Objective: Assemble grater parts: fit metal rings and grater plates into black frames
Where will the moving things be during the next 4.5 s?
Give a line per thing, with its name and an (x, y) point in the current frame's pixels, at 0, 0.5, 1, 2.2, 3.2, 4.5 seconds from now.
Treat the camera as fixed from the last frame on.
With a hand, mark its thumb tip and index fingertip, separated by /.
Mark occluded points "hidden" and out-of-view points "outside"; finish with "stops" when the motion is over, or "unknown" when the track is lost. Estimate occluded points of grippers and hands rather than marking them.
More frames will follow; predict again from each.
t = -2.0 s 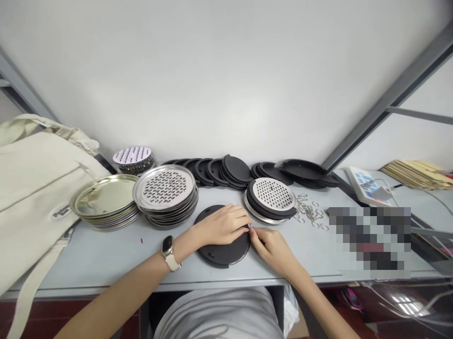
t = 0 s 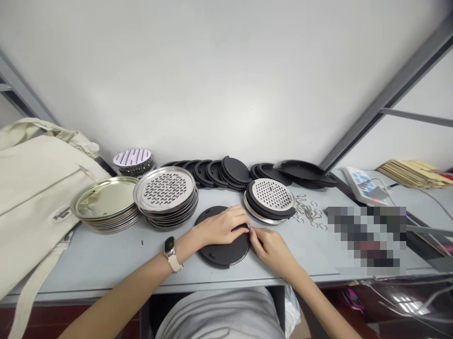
black round frame with grater plate: (222, 238) (222, 238) (223, 238) (222, 238) (222, 237) (237, 252)
left hand: (248, 230)/(252, 231) (249, 230)/(251, 231) (248, 230)/(249, 230) (248, 230)/(250, 230) (243, 240)/(246, 232) (232, 273)/(241, 250)
right hand: (250, 229)/(253, 245) (250, 229)/(252, 245) (250, 229)/(253, 246) (250, 229)/(252, 246) (283, 229)/(292, 243) (263, 230)/(257, 233)

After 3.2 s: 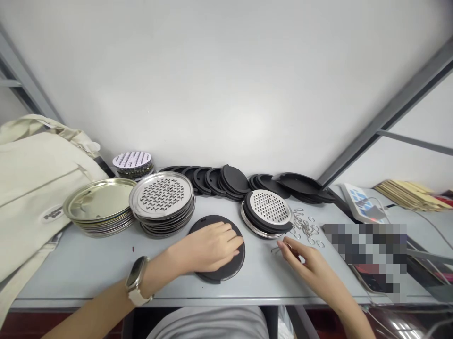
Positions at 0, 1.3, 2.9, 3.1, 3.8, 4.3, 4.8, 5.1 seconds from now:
black round frame with grater plate: (217, 250) (231, 267) (275, 205) (274, 205) (270, 206) (280, 211) (276, 213) (282, 213)
left hand: (238, 254)/(241, 245) (224, 291)/(236, 266) (230, 215)/(232, 226) (230, 217)/(232, 229) (234, 215)/(236, 218) (265, 214)/(257, 196) (259, 210)/(253, 201) (263, 205)/(261, 200)
right hand: (279, 245)/(288, 260) (258, 245)/(253, 247) (286, 191)/(290, 210) (285, 195)/(301, 217) (287, 196)/(283, 209) (288, 194)/(291, 211) (280, 193)/(287, 209) (289, 192)/(303, 211)

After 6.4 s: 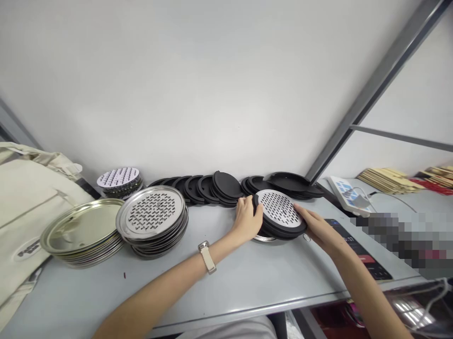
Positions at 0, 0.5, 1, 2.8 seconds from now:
black round frame with grater plate: (279, 211) (268, 209) stops
left hand: (261, 204)/(257, 197) (247, 203)/(242, 195) (246, 213)/(239, 194) unknown
right hand: (292, 205)/(285, 207) (281, 200)/(274, 203) (290, 202)/(294, 195) (240, 267)/(227, 255)

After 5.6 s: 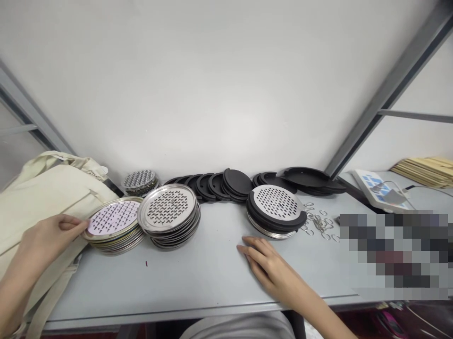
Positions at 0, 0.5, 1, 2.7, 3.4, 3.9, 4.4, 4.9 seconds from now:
pale lilac perforated grater plate: (113, 218) (147, 245) (198, 286) (227, 255) (227, 252) (226, 255) stops
shiny gold round metal tray: (113, 219) (148, 246) (203, 288) (228, 256) (227, 253) (227, 256) stops
right hand: (253, 259)/(239, 250) (253, 259)/(238, 250) (263, 256)/(248, 250) (253, 244)/(242, 238) (226, 229)/(223, 229) (227, 230)/(223, 231) (227, 233)/(220, 234) (228, 235)/(221, 233)

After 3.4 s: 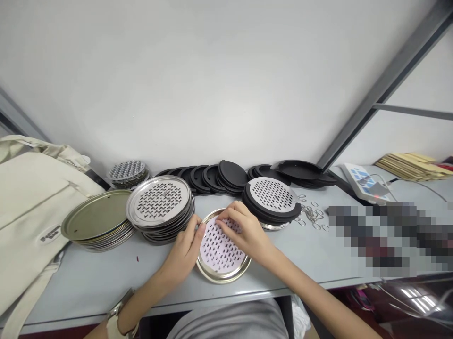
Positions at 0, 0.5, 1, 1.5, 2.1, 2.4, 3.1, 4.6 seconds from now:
left hand: (204, 225)/(203, 234) (203, 223)/(202, 235) (204, 223)/(203, 236) (204, 224)/(203, 236) (205, 224)/(204, 235) (207, 227)/(207, 234) (209, 229)/(204, 234) (218, 218)/(217, 214)
right hand: (221, 222)/(219, 222) (222, 223)/(218, 225) (223, 226)/(215, 228) (224, 228)/(217, 226) (224, 222)/(218, 223) (224, 221)/(220, 223) (227, 215)/(226, 213) (225, 216)/(226, 218)

